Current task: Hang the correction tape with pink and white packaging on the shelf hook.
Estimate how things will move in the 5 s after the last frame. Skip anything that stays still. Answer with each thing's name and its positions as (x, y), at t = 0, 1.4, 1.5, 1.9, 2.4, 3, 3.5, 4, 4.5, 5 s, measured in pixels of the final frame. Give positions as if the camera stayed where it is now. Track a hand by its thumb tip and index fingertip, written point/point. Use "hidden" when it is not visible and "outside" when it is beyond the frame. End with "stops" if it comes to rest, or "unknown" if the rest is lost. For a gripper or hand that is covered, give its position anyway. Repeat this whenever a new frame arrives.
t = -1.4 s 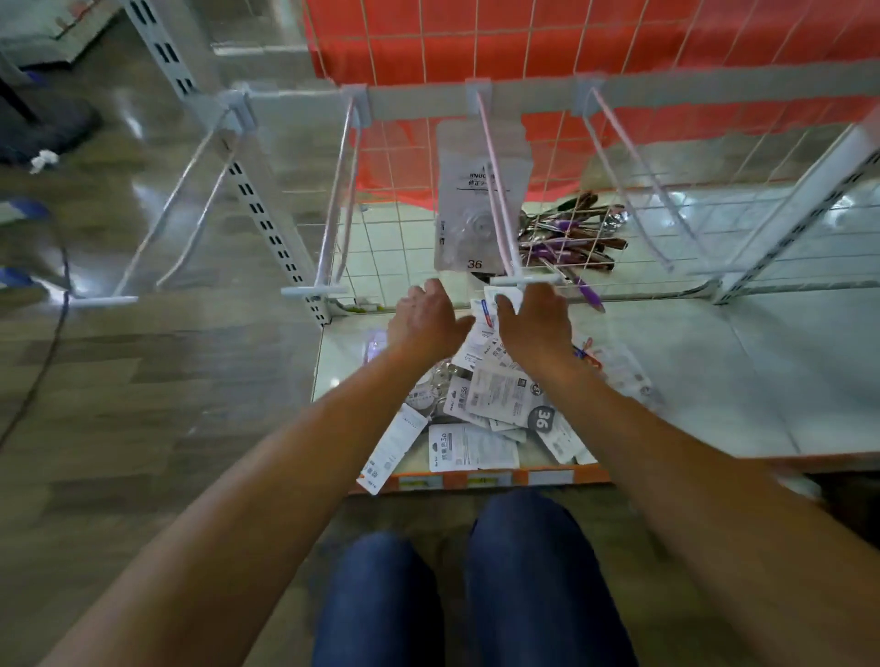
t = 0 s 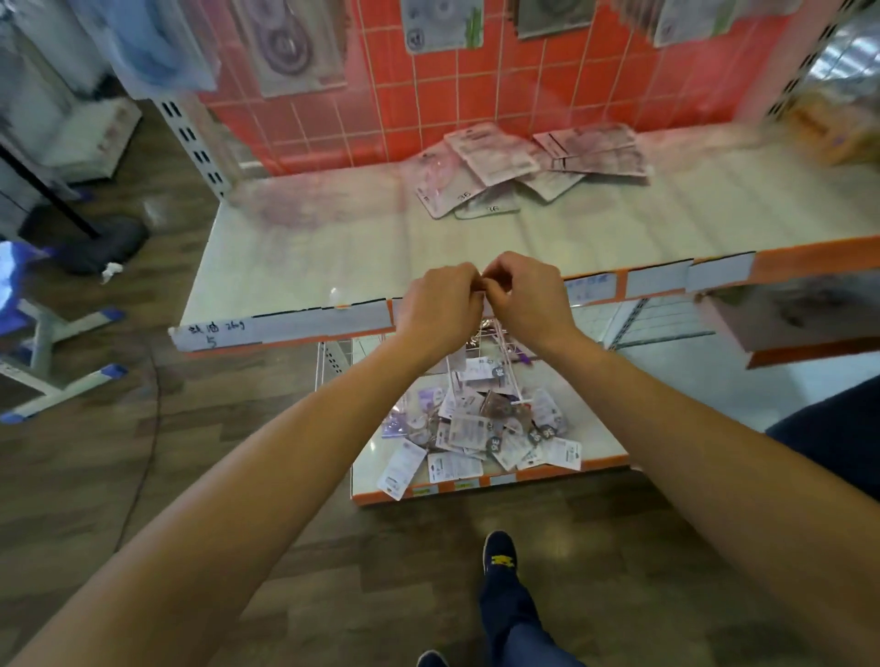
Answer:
pink correction tape pack: (491, 153) (494, 138) (497, 140) (467, 163) (426, 146) (253, 19) outside (222, 15) outside outside
left hand: (472, 283)/(474, 280) (473, 212)/(462, 195) (483, 209)/(469, 196) (482, 229)/(453, 207) (413, 235)/(404, 194) (285, 171)/(263, 112) (240, 158)/(214, 95) (263, 148)/(243, 89) (280, 98)/(267, 94) (391, 187)/(368, 162)
right hand: (484, 277)/(484, 279) (515, 151)/(510, 132) (541, 154)/(526, 138) (509, 198)/(498, 175) (449, 86)/(439, 114) outside outside outside outside (437, 137)/(444, 133)

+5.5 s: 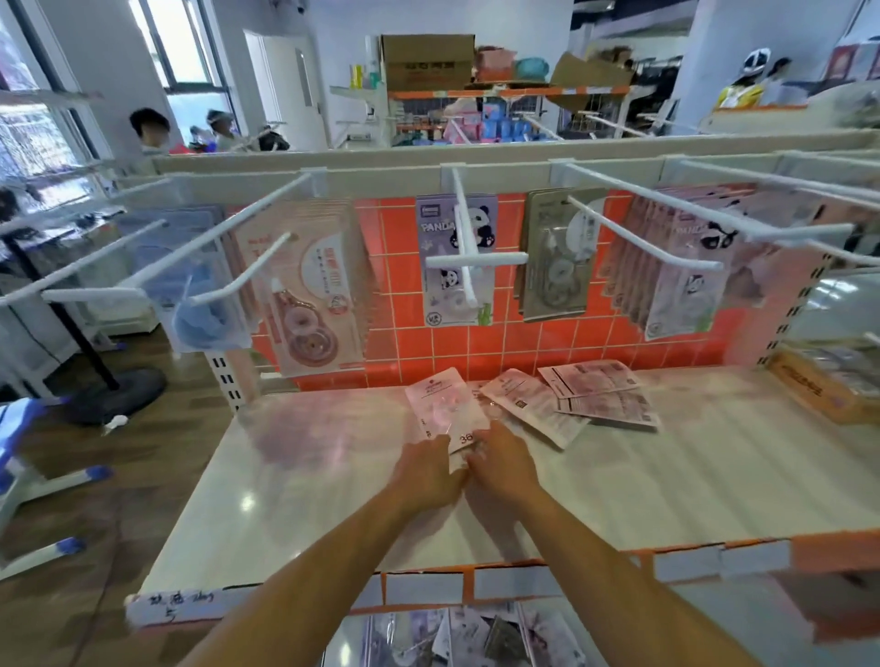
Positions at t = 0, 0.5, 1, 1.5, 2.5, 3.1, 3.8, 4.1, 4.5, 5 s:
white correction tape pack: (447, 408) (464, 435) (453, 442) (428, 573) outside (454, 665) (452, 644) (453, 633) (445, 566) (446, 546)
left hand: (470, 460)/(455, 448) (453, 483)/(448, 477) (440, 505)/(411, 464) (392, 666)/(380, 618) outside outside outside outside (439, 614)/(429, 603) (436, 612)/(415, 617)
right hand: (469, 452)/(467, 445) (496, 460)/(490, 452) (487, 502)/(486, 485) (461, 557)/(460, 576) outside outside (466, 652)/(466, 660) (467, 640)/(467, 650) (457, 584)/(462, 575) (457, 586)/(473, 574)

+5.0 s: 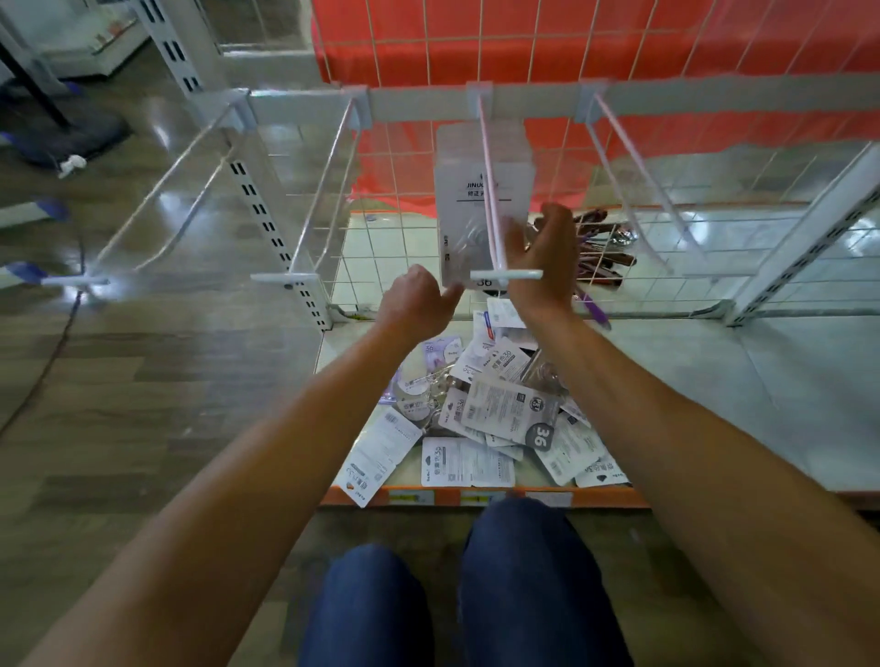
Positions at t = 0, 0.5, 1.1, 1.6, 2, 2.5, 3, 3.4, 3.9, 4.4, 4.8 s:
white correction tape pack: outside outside outside outside outside outside hidden hidden (594, 84) (495, 363) (486, 340)
left hand: (460, 278)/(425, 293) (472, 334)/(454, 306) unknown
right hand: (503, 215)/(531, 216) (553, 276)/(556, 261) unknown

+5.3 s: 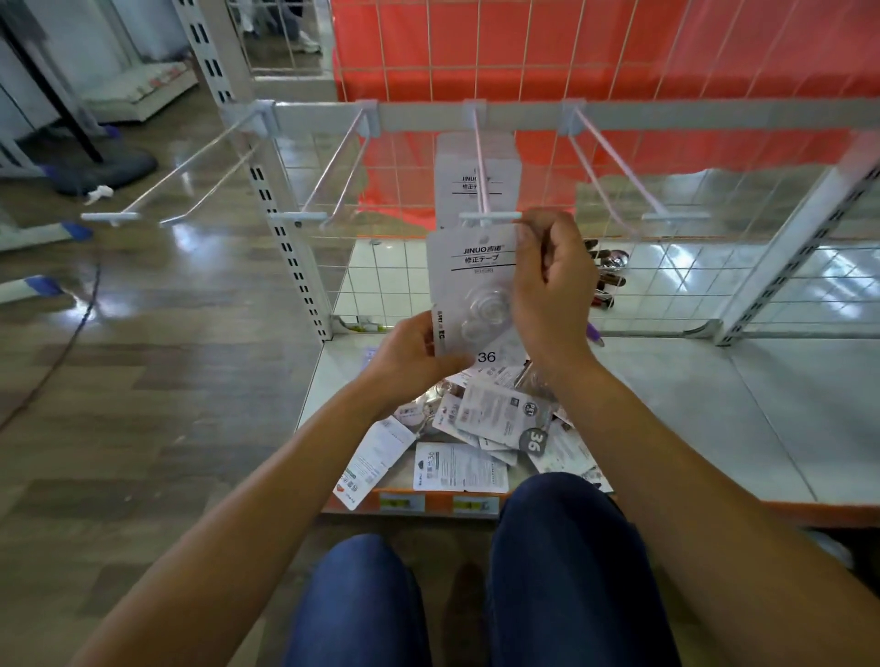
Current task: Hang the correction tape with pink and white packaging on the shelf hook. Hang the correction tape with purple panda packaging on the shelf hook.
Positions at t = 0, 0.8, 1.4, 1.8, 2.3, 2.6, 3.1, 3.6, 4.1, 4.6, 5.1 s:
white correction tape pack: (477, 296) (475, 258) (474, 220) (478, 182) stops
left hand: (474, 361)/(469, 332) (463, 305)/(444, 284) (467, 250)/(433, 258) (458, 295)/(424, 284) outside unknown
right hand: (523, 228)/(511, 227) (509, 202)/(507, 199) (497, 173)/(517, 169) (507, 271)/(512, 283) outside unknown

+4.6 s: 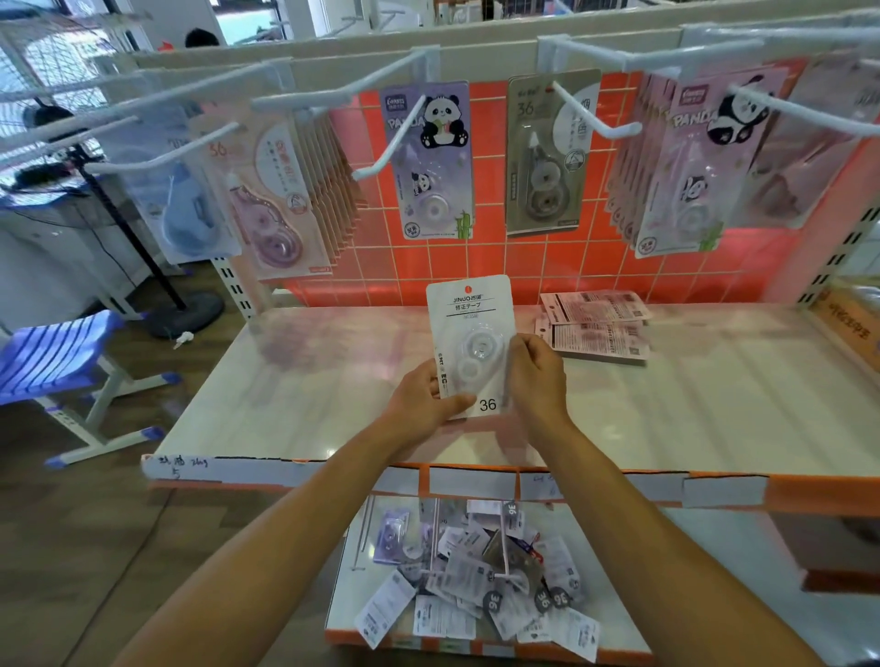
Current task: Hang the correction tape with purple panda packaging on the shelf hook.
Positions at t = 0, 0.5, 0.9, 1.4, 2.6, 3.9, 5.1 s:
white correction tape pack: (473, 347) (456, 396) (401, 498) (412, 611) (437, 572) (440, 515) hidden
left hand: (474, 399)/(465, 370) (441, 455)/(439, 424) (386, 554)/(371, 552) (407, 646)/(411, 618) (429, 589)/(430, 577) (429, 591)/(416, 573) (527, 411)/(527, 405)
right hand: (516, 340)/(498, 343) (488, 339)/(489, 369) (440, 417)/(428, 438) (439, 551)/(437, 588) (447, 545)/(446, 558) (450, 577)/(463, 567) (543, 420)/(528, 413)

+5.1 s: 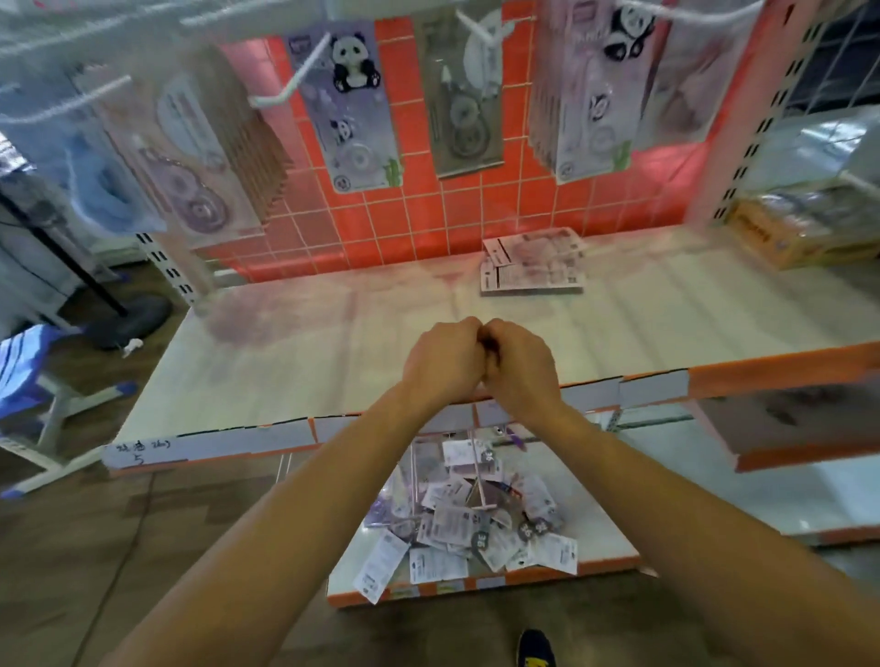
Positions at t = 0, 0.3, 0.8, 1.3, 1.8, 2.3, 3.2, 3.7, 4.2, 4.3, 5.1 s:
purple panda correction tape pack: (531, 279) (531, 279) (532, 274) (524, 283) (521, 267) (509, 288) (451, 280) (409, 225) (325, 188) (315, 176) (298, 180)
left hand: (475, 343)/(477, 339) (510, 328)/(505, 304) (519, 323)/(487, 274) (522, 323)/(487, 283) (488, 301)/(462, 282) (480, 311)/(483, 312) (428, 312)/(437, 308) (368, 254)/(384, 247) (274, 192)/(309, 178) (269, 177)/(298, 168) (249, 172)/(269, 154)
right hand: (492, 349)/(478, 345) (530, 322)/(520, 310) (534, 299)/(531, 273) (528, 296)/(526, 287) (548, 268)/(540, 291) (525, 297)/(518, 304) (481, 272)/(474, 286) (429, 192)/(421, 203) (348, 154)/(328, 153) (336, 146)/(319, 141) (317, 155)/(294, 167)

